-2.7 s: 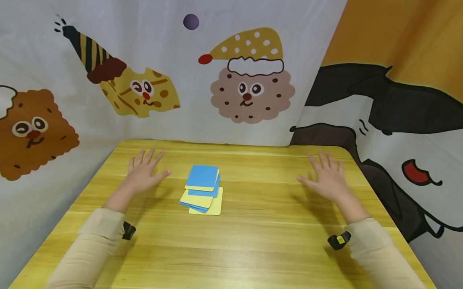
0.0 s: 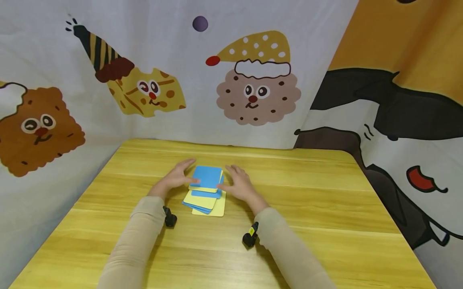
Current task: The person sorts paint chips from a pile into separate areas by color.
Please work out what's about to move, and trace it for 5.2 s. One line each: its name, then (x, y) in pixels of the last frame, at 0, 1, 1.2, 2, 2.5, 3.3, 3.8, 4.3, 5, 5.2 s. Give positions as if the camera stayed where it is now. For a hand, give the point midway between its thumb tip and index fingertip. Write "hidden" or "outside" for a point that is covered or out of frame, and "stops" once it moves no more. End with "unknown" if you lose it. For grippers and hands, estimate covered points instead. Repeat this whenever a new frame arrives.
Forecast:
blue paint chip: (207, 177) (207, 177) (207, 177) (207, 178) (209, 179) (216, 178) (233, 178) (250, 177) (266, 180) (267, 180)
right hand: (222, 175) (215, 178) (215, 178) (215, 178) (217, 179) (225, 178) (242, 178) (259, 178) (276, 181) (276, 181)

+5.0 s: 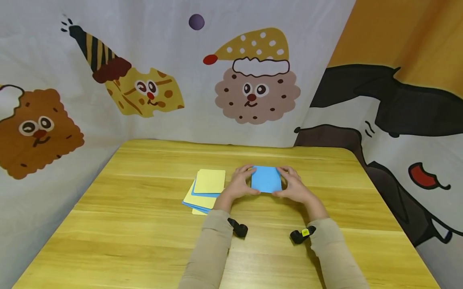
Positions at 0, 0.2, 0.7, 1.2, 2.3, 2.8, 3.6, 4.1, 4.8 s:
left hand: (260, 180) (260, 180) (261, 182) (261, 182) (247, 176) (217, 171) (207, 179) (208, 182) (210, 184)
right hand: (276, 180) (276, 180) (276, 182) (275, 182) (261, 180) (239, 180) (219, 181) stops

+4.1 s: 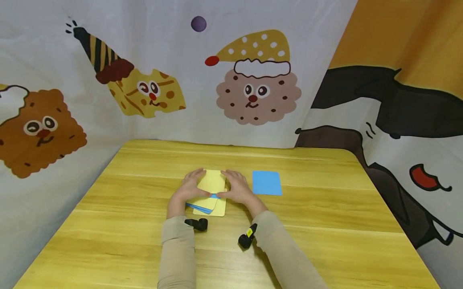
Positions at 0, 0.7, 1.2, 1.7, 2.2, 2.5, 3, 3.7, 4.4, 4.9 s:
yellow paint chip: (211, 181) (212, 183) (213, 183) (213, 184) (216, 186) (222, 188) (236, 194) (259, 211) (272, 219) (273, 220)
left hand: (209, 183) (211, 184) (211, 184) (211, 185) (214, 186) (221, 188) (234, 194) (255, 212) (266, 219) (266, 220)
right hand: (219, 182) (218, 184) (218, 184) (218, 184) (222, 187) (229, 189) (245, 196) (268, 214) (281, 222) (282, 222)

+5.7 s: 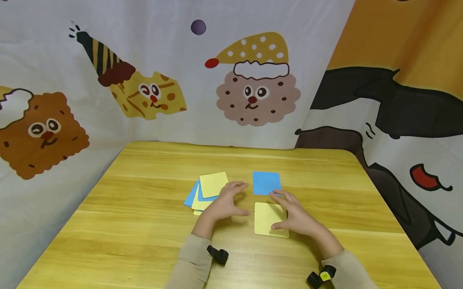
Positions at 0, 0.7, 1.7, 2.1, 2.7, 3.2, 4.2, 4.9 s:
yellow paint chip: (214, 184) (214, 184) (214, 184) (213, 185) (214, 186) (213, 186) (231, 186) (248, 193)
left hand: (251, 199) (216, 184) (210, 184) (210, 185) (210, 187) (210, 187) (225, 187) (243, 193)
right hand: (272, 211) (243, 195) (225, 184) (223, 184) (221, 185) unknown

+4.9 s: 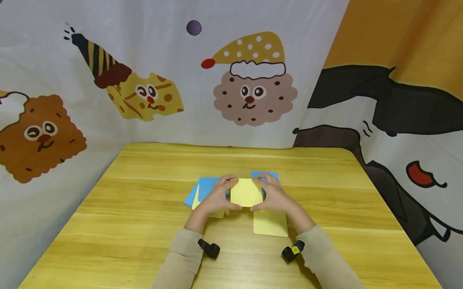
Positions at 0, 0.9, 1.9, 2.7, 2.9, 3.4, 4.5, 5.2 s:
yellow paint chip: (246, 193) (264, 211) (271, 219) stops
left hand: (241, 193) (256, 210) (261, 218) (254, 205) (244, 198) (217, 186) (209, 190) (210, 191)
right hand: (253, 194) (269, 212) (276, 220) (269, 209) (261, 205) (241, 195) (220, 191) unknown

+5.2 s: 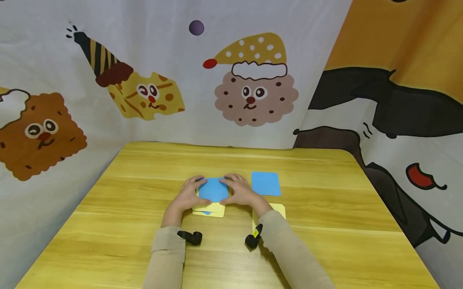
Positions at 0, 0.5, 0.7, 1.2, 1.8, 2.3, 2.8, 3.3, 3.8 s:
blue paint chip: (213, 189) (213, 189) (213, 189) (222, 188) (243, 187) (258, 183) (265, 184) stops
left hand: (210, 191) (210, 189) (210, 189) (219, 189) (239, 187) (254, 184) (262, 185) (264, 186) unknown

